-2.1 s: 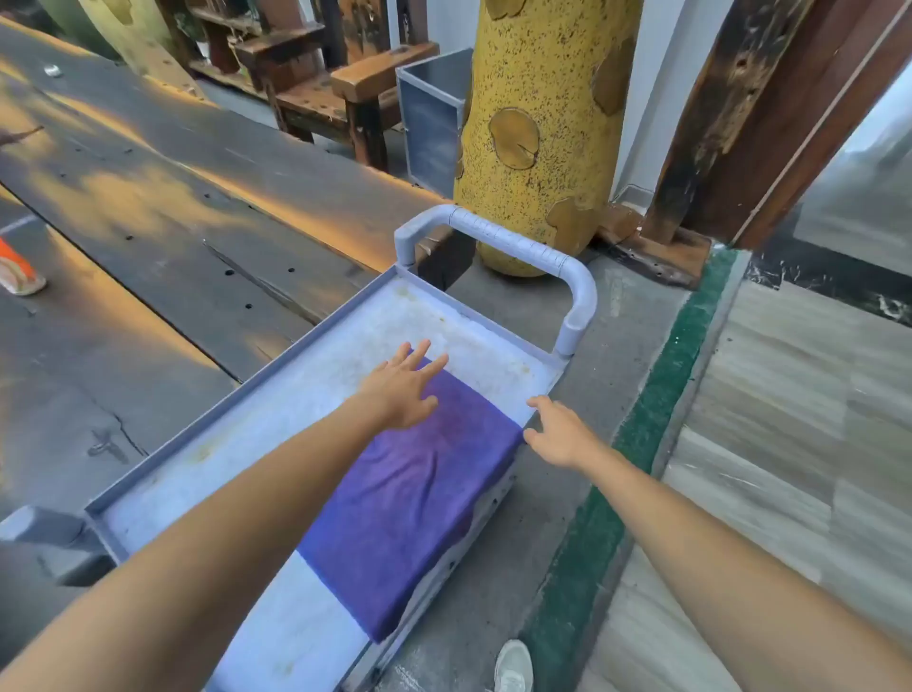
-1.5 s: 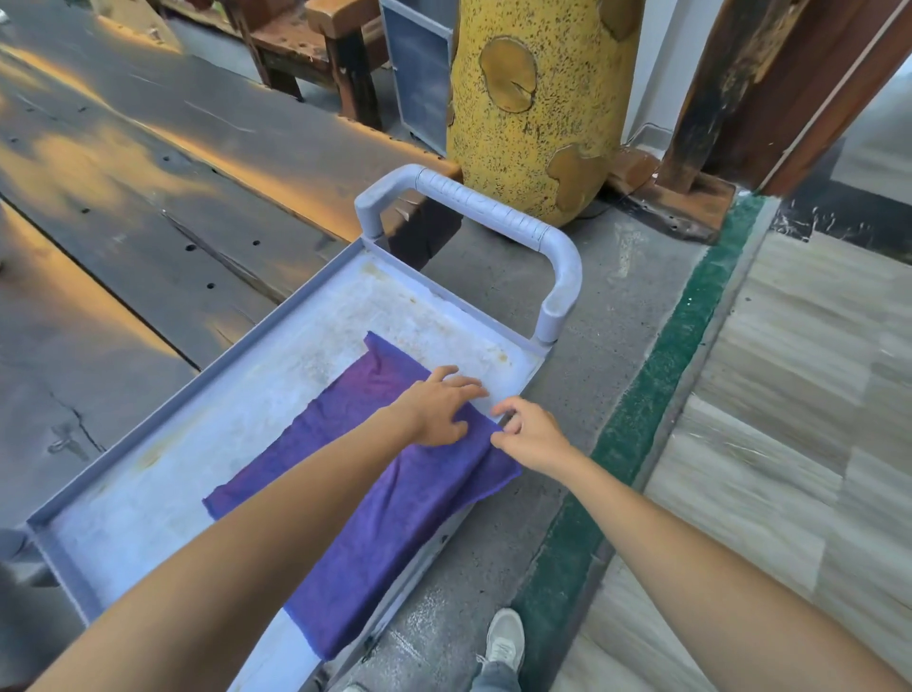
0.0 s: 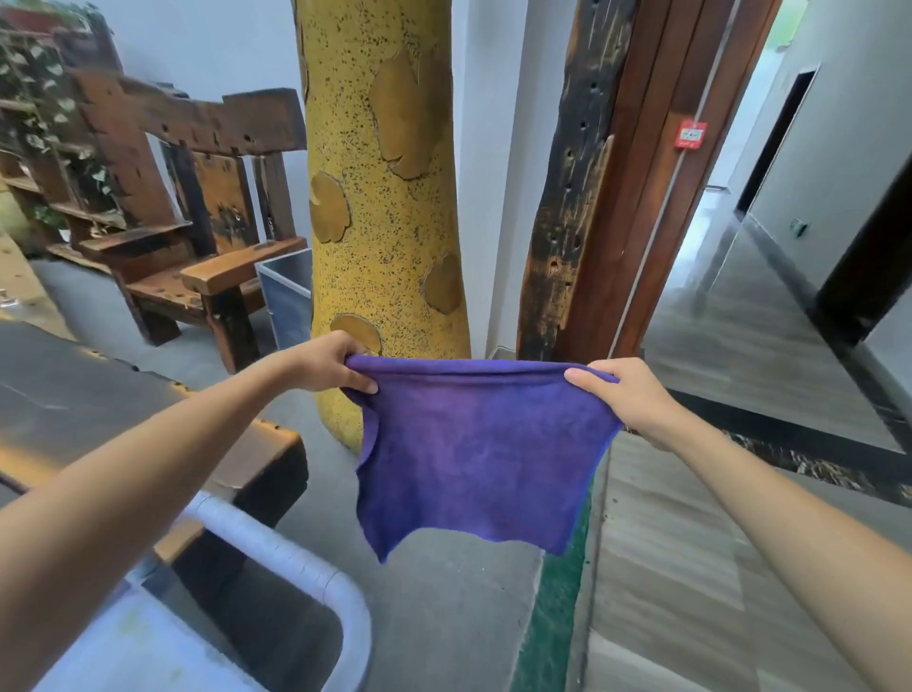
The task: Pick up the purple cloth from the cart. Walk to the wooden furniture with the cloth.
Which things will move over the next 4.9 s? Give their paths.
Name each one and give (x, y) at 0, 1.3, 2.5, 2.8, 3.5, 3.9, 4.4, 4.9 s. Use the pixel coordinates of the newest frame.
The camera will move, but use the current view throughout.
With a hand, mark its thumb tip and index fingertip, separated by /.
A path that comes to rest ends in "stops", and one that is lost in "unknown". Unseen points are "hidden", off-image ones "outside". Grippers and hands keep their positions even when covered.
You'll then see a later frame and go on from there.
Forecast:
purple cloth: (482, 449) (382, 298) (246, 288) (223, 280) (169, 233) (133, 215) (108, 203) (96, 187)
left hand: (376, 391)/(360, 386) (348, 279)/(346, 281) (227, 256)/(238, 253) (196, 260)/(209, 258) (134, 223)/(137, 227) (102, 199)/(106, 203) (81, 188)/(83, 192) (75, 173)/(80, 175)
right hand: (567, 368)/(578, 398) (377, 265)/(376, 268) (265, 277)/(258, 279) (246, 264)/(246, 265) (179, 211)/(181, 216) (155, 200)/(150, 195) (130, 190)/(125, 189) (122, 178)/(121, 176)

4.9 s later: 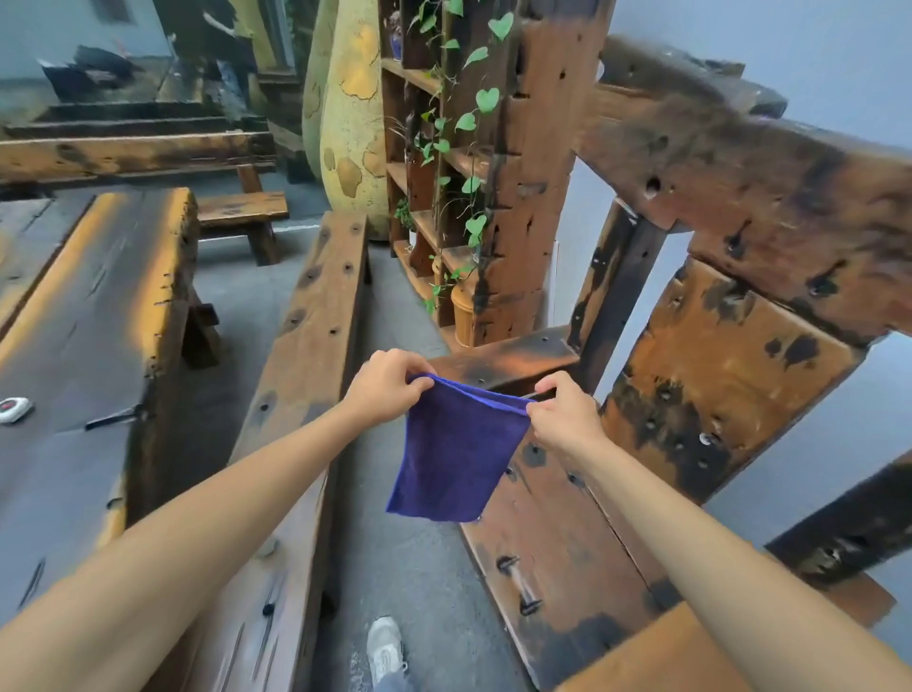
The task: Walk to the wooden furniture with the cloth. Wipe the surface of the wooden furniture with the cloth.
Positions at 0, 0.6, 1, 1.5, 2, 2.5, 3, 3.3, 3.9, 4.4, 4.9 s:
purple cloth: (456, 448) (488, 268) (541, 171) (623, 34) (619, 101) (622, 98) (645, 105) (609, 90) (634, 95) (651, 111) (679, 122)
left hand: (427, 379)/(435, 385) (475, 212)/(480, 217) (535, 91)/(541, 96) outside (658, 5)/(659, 49) outside/(679, 34) (639, 37)/(642, 53) (641, 33)/(642, 57) (660, 40)/(650, 61) (673, 47)/(666, 66) (733, 56)/(720, 83)
right hand: (532, 407)/(532, 393) (556, 251)/(545, 251) (599, 121)/(597, 109) outside (629, 36)/(634, 47) (639, 33)/(652, 59) (651, 40)/(668, 48) (620, 37)/(639, 34) (647, 50)/(682, 47) (676, 53)/(707, 55) (709, 59)/(733, 82)

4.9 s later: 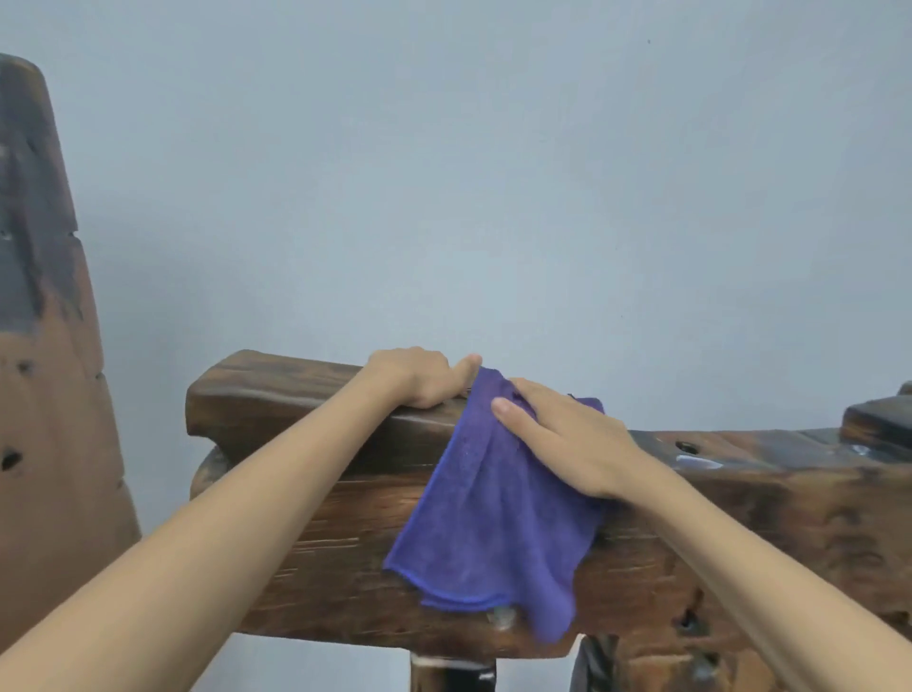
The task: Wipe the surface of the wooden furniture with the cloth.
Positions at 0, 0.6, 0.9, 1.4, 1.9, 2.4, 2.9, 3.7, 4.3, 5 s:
purple cloth: (506, 499) (544, 502) (568, 493) (679, 541) (718, 531) (731, 527) (830, 512) (881, 516) (874, 517) (898, 531)
left hand: (474, 358)/(436, 379) (522, 363)/(495, 389) (560, 359)/(520, 384) (536, 377)/(515, 393) (553, 368)/(529, 383) (611, 390)/(593, 398) (669, 399)/(634, 425) (679, 408)/(662, 427) (686, 420)/(659, 440) (697, 427)/(674, 446)
right hand: (509, 395)/(510, 397) (595, 408)/(582, 415) (603, 415)/(587, 416) (596, 419)/(591, 441) (624, 408)/(598, 413) (637, 444)/(603, 427) (693, 431)/(666, 431) (798, 426)/(798, 452) (791, 425)/(780, 446) (809, 436)/(790, 427)

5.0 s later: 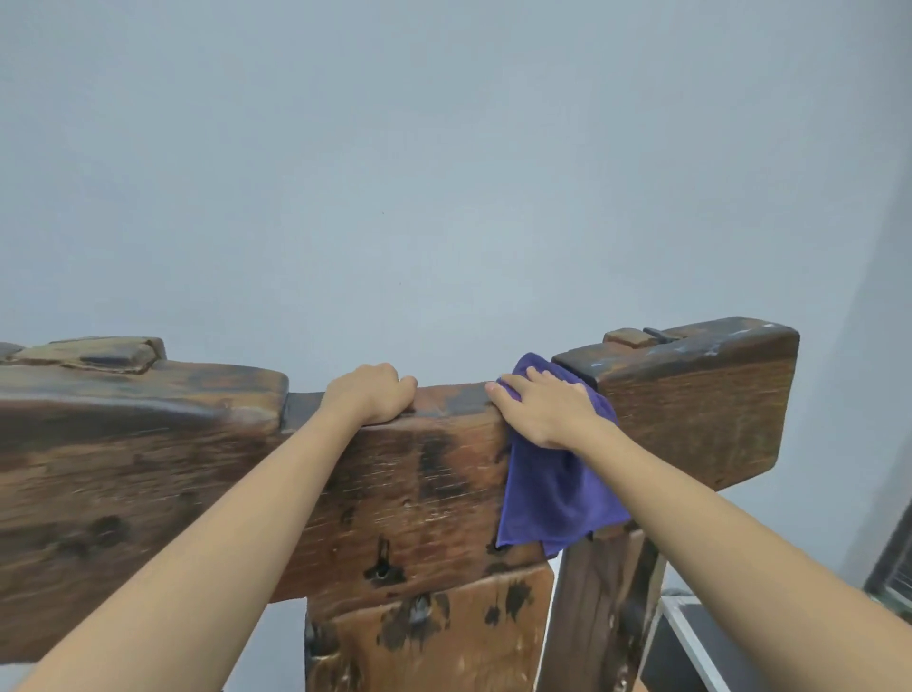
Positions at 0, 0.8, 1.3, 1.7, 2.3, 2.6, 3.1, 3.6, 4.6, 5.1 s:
purple cloth: (559, 459) (546, 453) (557, 442) (626, 389) (687, 378) (657, 396) (700, 391) (761, 373) (722, 386) (714, 370)
left hand: (404, 383)/(393, 404) (518, 337)/(503, 374) (536, 368)/(534, 378) (543, 347)/(525, 331) (537, 371)/(510, 388) (538, 367)/(507, 387) (537, 365)/(524, 382) (533, 363)/(522, 380) (524, 360)/(501, 377) (528, 360)/(505, 374)
right hand: (489, 383)/(502, 378) (609, 372)/(615, 381) (583, 365)/(590, 385) (654, 334)/(651, 318) (613, 329)/(603, 331) (610, 350)/(583, 343) (635, 343)/(614, 332) (676, 320)/(669, 322) (648, 329)/(630, 312) (663, 324)/(659, 326)

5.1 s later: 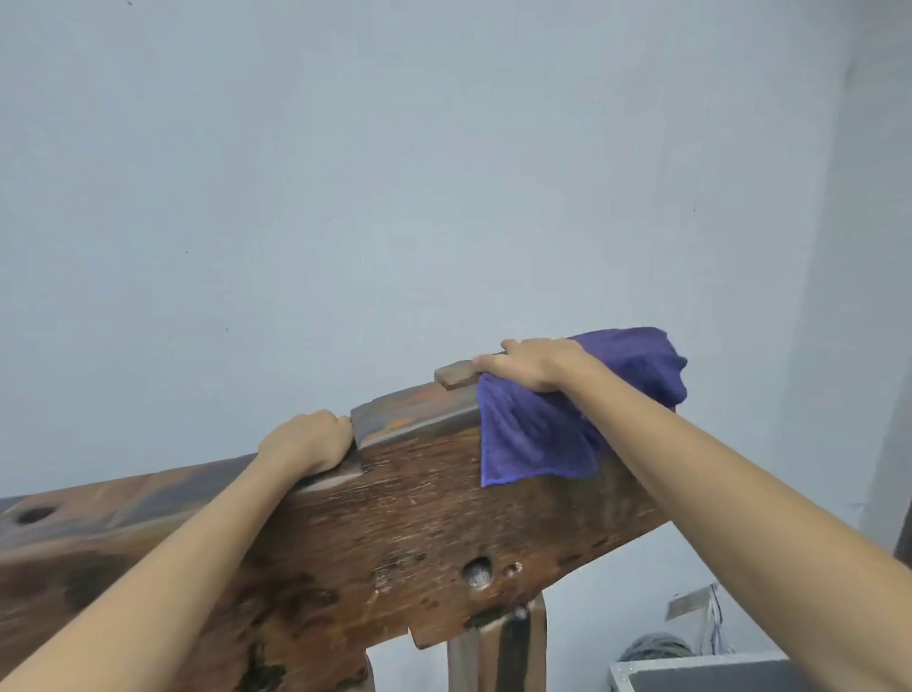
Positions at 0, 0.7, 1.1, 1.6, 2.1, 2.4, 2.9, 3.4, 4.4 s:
purple cloth: (570, 402) (550, 422) (538, 428) (527, 436) (419, 470) (429, 446) (329, 508) (165, 555) outside
left hand: (337, 412)/(324, 430) (338, 420)/(328, 444) (340, 421)/(331, 444) (341, 421)/(333, 441) (320, 443)/(330, 433) (88, 492)/(64, 515) outside outside outside
right hand: (492, 353)/(513, 351) (515, 356)/(511, 345) (466, 367)/(465, 356) (443, 377)/(470, 355) (298, 414)/(324, 409) (303, 420)/(349, 417) (290, 434)/(308, 443) (80, 486)/(170, 462) outside

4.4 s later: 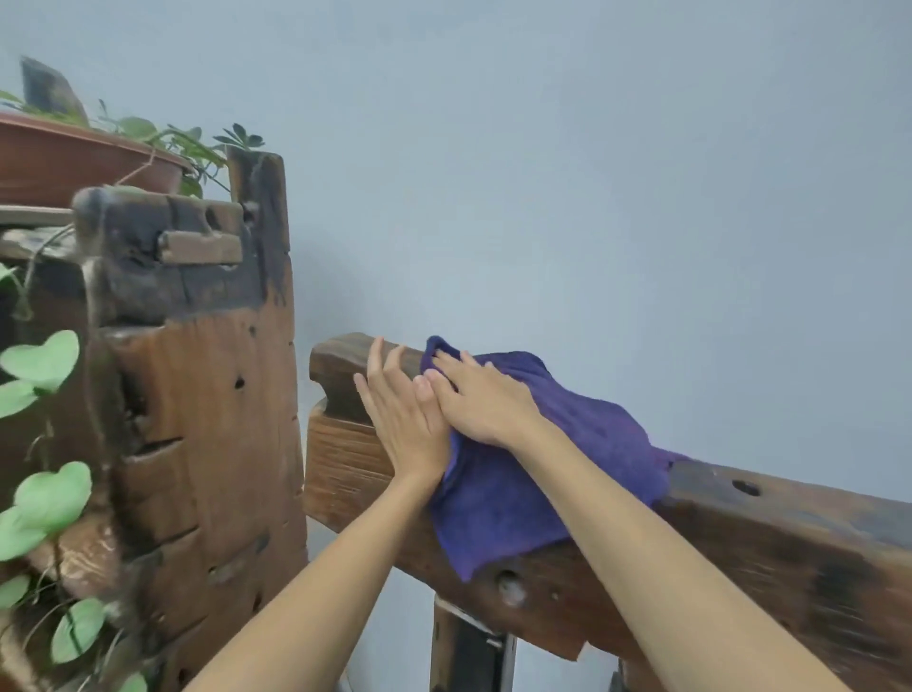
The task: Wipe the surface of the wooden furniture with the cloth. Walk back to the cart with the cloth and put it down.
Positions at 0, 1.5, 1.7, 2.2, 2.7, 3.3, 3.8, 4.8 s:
purple cloth: (530, 449) (569, 466) (513, 434) (441, 426) (633, 519) outside outside hidden
left hand: (421, 378)/(409, 354) (345, 338)/(366, 342) (331, 342)/(327, 329) (325, 379)/(315, 365) (566, 396)/(547, 392) outside outside unknown
right hand: (439, 377)/(428, 371) (521, 373)/(517, 369) (452, 349)/(446, 368) (345, 383)/(326, 354) (570, 439)/(573, 387) outside outside unknown

